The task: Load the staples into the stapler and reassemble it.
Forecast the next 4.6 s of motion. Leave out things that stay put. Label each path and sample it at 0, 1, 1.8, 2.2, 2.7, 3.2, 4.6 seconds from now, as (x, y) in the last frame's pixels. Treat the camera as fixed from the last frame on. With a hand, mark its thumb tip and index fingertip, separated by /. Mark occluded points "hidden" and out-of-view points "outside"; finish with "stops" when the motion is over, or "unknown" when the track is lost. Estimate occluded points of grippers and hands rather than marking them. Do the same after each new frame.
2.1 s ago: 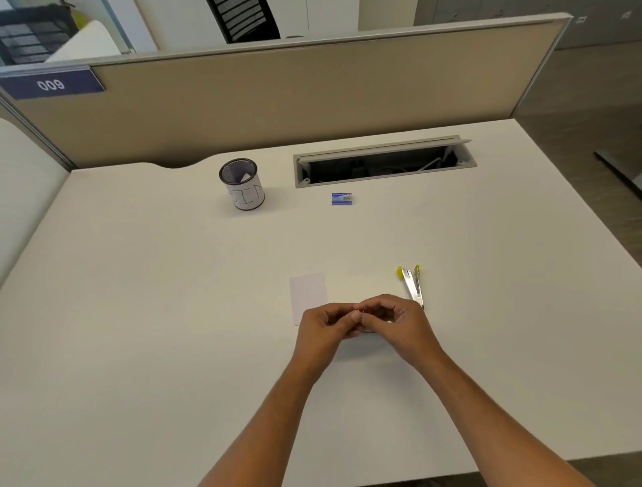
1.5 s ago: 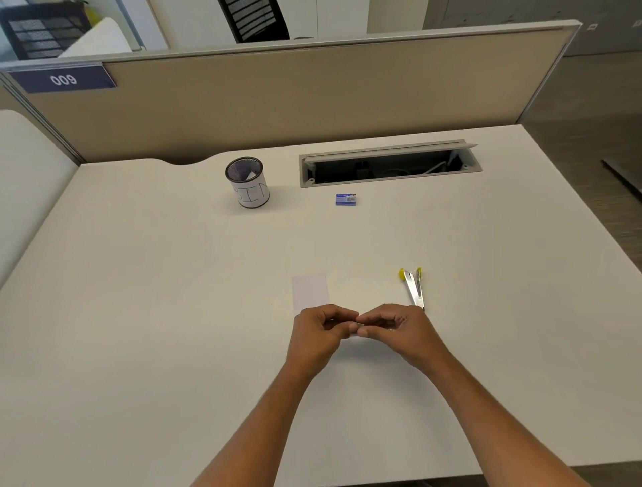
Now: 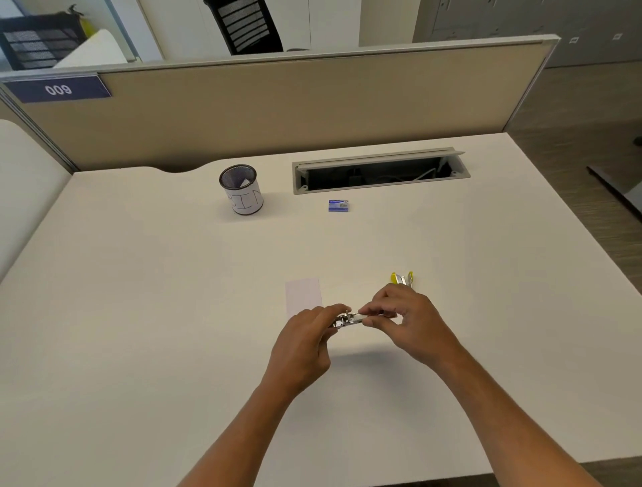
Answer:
silver and black stapler: (350, 319) (351, 317) (349, 315) (348, 313) (353, 307) (352, 305) (342, 298)
left hand: (328, 332)/(348, 312) (328, 329)/(347, 305) (328, 328)/(345, 304) (327, 325)/(344, 301) (326, 321)/(342, 296) (326, 319)/(342, 294) (321, 310)/(336, 283)
right hand: (366, 320)/(360, 314) (366, 318)/(362, 315) (360, 314)/(356, 310) (361, 310)/(360, 313) (364, 301)/(362, 301) (366, 303)/(360, 300) (360, 305)/(347, 298)

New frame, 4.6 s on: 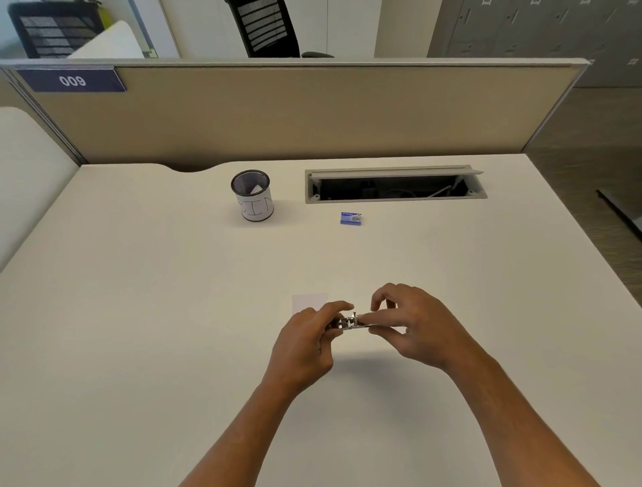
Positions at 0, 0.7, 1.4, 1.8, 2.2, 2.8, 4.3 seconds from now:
silver and black stapler: (354, 322) (364, 306) (368, 304) (369, 308) (379, 308) (354, 311) (361, 317)
small white paper: (308, 303) (308, 303) (308, 303) (308, 303) (308, 303) (308, 303) (314, 320)
left hand: (331, 333)/(350, 307) (328, 317)/(345, 304) (329, 317)/(354, 289) (332, 322)/(360, 297) (329, 324)/(361, 309) (366, 327)/(361, 292) (312, 314)/(304, 289)
right hand: (373, 331)/(360, 323) (381, 312)/(384, 305) (384, 312)/(375, 298) (388, 312)/(384, 305) (388, 316)/(393, 294) (366, 308)/(371, 306) (340, 320)/(355, 317)

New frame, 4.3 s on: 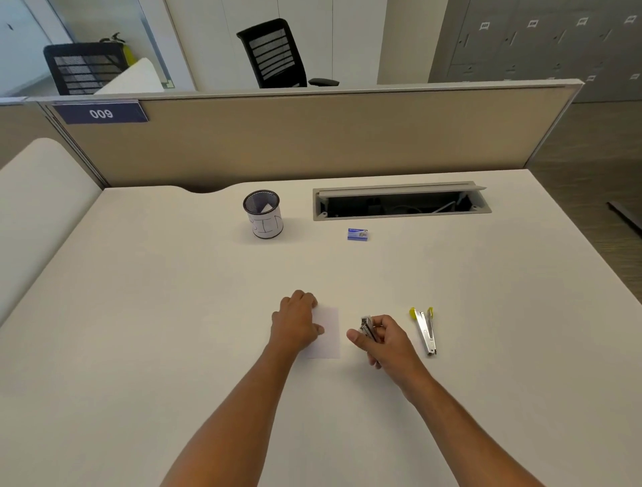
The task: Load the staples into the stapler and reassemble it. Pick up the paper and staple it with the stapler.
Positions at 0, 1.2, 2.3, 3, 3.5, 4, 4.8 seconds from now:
silver and black stapler: (369, 329) (377, 343) (390, 316) (382, 301) (374, 336) (362, 335) (351, 343)
small white paper: (323, 333) (340, 338) (349, 334) (355, 332) (329, 300) (333, 304) (337, 305)
left hand: (321, 327)/(313, 304) (328, 337)/(339, 329) (338, 339)/(336, 319) (348, 341)/(343, 349) (326, 314)/(323, 317) (332, 318)/(329, 323) (334, 316)/(336, 321)
right hand: (348, 333)/(363, 330) (369, 342)/(358, 338) (360, 323)/(364, 313) (353, 302)/(369, 315) (360, 313)/(360, 326) (359, 313)/(345, 331) (344, 325)/(335, 315)

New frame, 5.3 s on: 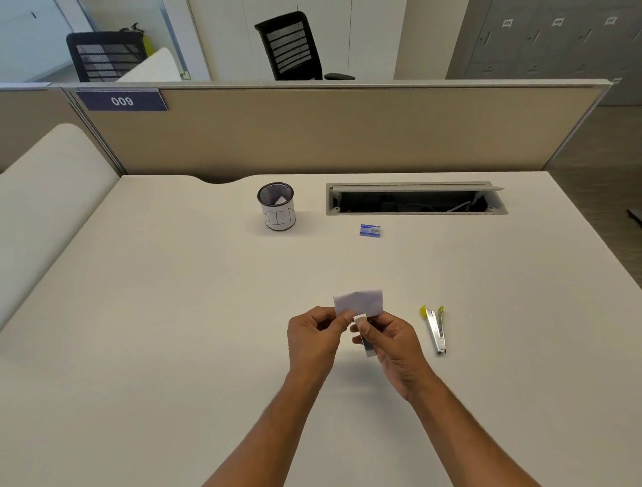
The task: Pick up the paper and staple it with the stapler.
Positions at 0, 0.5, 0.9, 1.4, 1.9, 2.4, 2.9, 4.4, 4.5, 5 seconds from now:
silver and black stapler: (365, 335) (368, 337) (369, 335) (368, 338) (372, 346) (373, 339) (370, 328) (401, 324) (398, 319) (397, 311)
small white paper: (358, 303) (357, 303) (360, 305) (356, 305) (356, 310) (361, 305) (355, 299) (355, 325) (353, 324) (358, 323)
left hand: (352, 311)/(350, 313) (356, 314)/(353, 322) (358, 317)/(358, 321) (354, 318)/(354, 328) (364, 314)/(365, 321) (367, 312)/(367, 316) (340, 297)/(356, 302) (327, 334)/(347, 331) (328, 332)/(348, 328) (341, 312)/(338, 297)
right hand: (359, 320)/(350, 310) (361, 313)/(350, 314) (360, 310)/(353, 319) (360, 312)/(350, 322) (360, 315)/(351, 326) (359, 313)/(359, 329) (371, 303)/(356, 310) (379, 307)/(362, 314) (365, 320)/(359, 320) (367, 321)/(376, 322)

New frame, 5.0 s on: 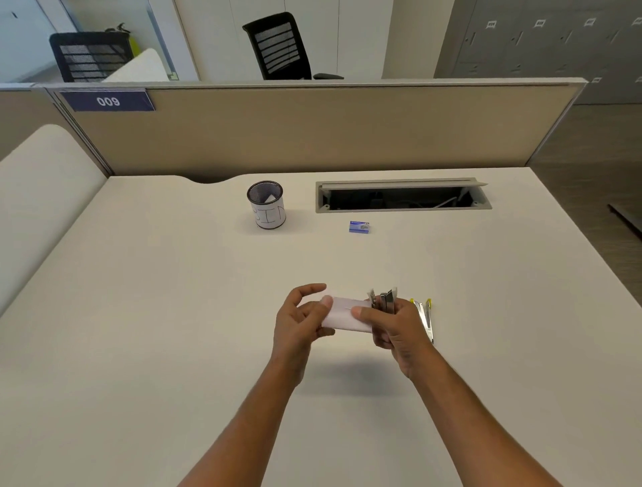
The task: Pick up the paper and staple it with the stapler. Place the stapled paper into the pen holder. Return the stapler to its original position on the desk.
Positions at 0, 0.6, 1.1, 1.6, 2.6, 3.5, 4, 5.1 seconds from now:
silver and black stapler: (384, 302) (382, 303) (383, 305) (365, 289) (285, 161) (290, 187) (333, 280) hidden
small white paper: (346, 314) (349, 319) (346, 316) (322, 296) (270, 179) (265, 193) (270, 196) (270, 196)
left hand: (330, 304)/(327, 290) (341, 316)/(334, 299) (339, 311)/(332, 298) (313, 290)/(304, 284) (265, 222)/(258, 191) (270, 222)/(268, 194) (325, 269)/(329, 267) (348, 310)/(349, 319)
right hand: (356, 312)/(364, 313) (354, 309)/(362, 315) (353, 309)/(363, 315) (335, 295)/(344, 302) (280, 179)/(283, 179) (274, 183)/(282, 204) (330, 277)/(323, 284) (388, 316)/(396, 311)

